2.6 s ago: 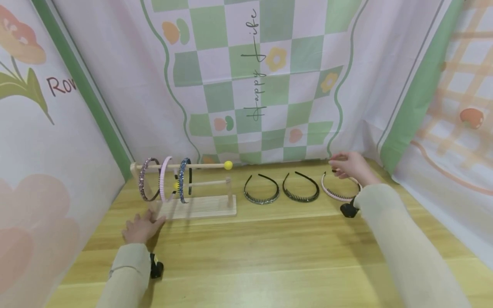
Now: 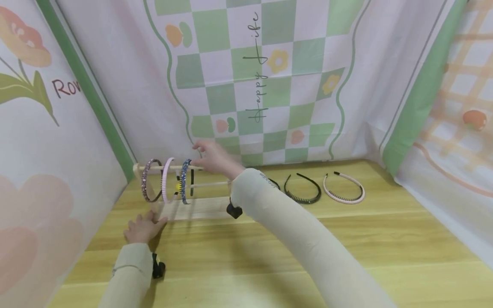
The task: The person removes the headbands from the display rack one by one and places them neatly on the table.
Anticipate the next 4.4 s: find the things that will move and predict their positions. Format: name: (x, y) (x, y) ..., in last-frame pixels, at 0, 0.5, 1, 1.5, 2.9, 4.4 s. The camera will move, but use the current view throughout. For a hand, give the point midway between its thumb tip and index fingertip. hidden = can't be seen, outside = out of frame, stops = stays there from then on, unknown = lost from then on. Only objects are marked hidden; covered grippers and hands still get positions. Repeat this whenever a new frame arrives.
blue beaded headband: (186, 181) (186, 181) (186, 182) (188, 180) (218, 156) (261, 179)
right hand: (202, 155) (193, 166) (189, 171) (191, 169) (227, 144) (276, 168)

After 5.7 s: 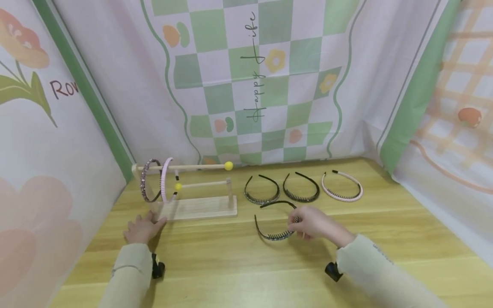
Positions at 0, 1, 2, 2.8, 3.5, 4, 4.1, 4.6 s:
right hand: (298, 229) (282, 245) (277, 199) (245, 163) (213, 155) (191, 161) (187, 161) (175, 168)

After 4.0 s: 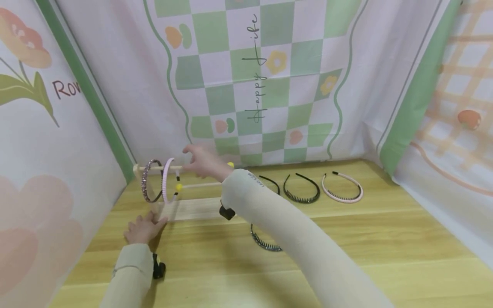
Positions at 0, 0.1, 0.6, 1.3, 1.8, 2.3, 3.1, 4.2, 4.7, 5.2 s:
pink toothed headband: (168, 181) (168, 181) (168, 181) (166, 182) (167, 183) (168, 177) (184, 165) (227, 155) (246, 153) (269, 158)
right hand: (192, 161) (189, 162) (176, 168) (170, 173) (172, 173) (174, 164) (193, 149) (241, 140) (262, 139) (286, 147)

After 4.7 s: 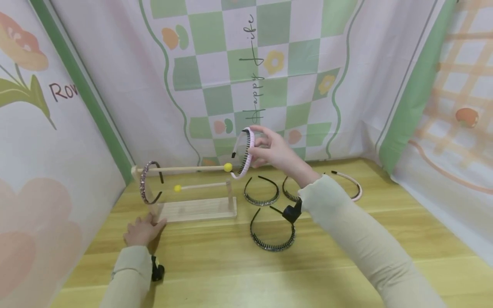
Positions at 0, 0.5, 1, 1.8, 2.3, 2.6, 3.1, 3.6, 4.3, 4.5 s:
pink toothed headband: (243, 153) (267, 159) (293, 173) (316, 203) (321, 217) (322, 225) stops
right hand: (259, 139) (284, 147) (310, 161) (333, 195) (346, 223) (345, 237) (338, 246) (335, 237) (307, 184) (294, 177)

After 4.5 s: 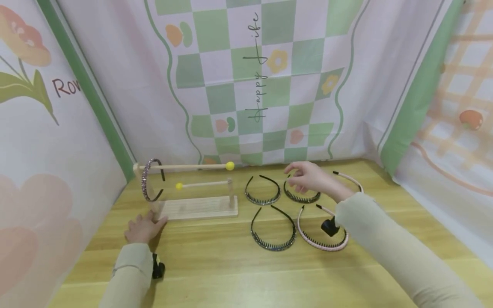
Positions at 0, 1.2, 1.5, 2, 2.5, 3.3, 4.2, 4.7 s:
purple beaded headband: (153, 180) (153, 180) (153, 180) (153, 180) (153, 180) (152, 180) (161, 168) (174, 163)
right hand: (296, 176) (218, 148) (197, 151) (174, 157) (154, 175) (149, 184) (167, 165) (183, 158)

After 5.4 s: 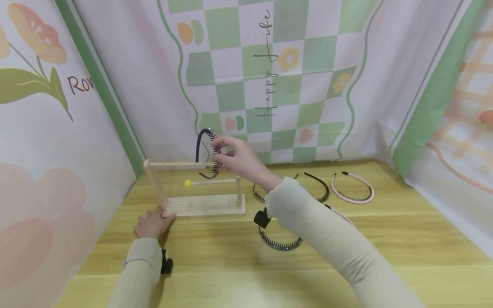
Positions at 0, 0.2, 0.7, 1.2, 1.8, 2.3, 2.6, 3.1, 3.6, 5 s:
purple beaded headband: (210, 154) (218, 153) (242, 152) (269, 152) (304, 158) (333, 168) (352, 180) (373, 202) (383, 218) hidden
right hand: (222, 151) (232, 150) (260, 149) (288, 151) (326, 157) (356, 168) (373, 181) (397, 202) (401, 228) unknown

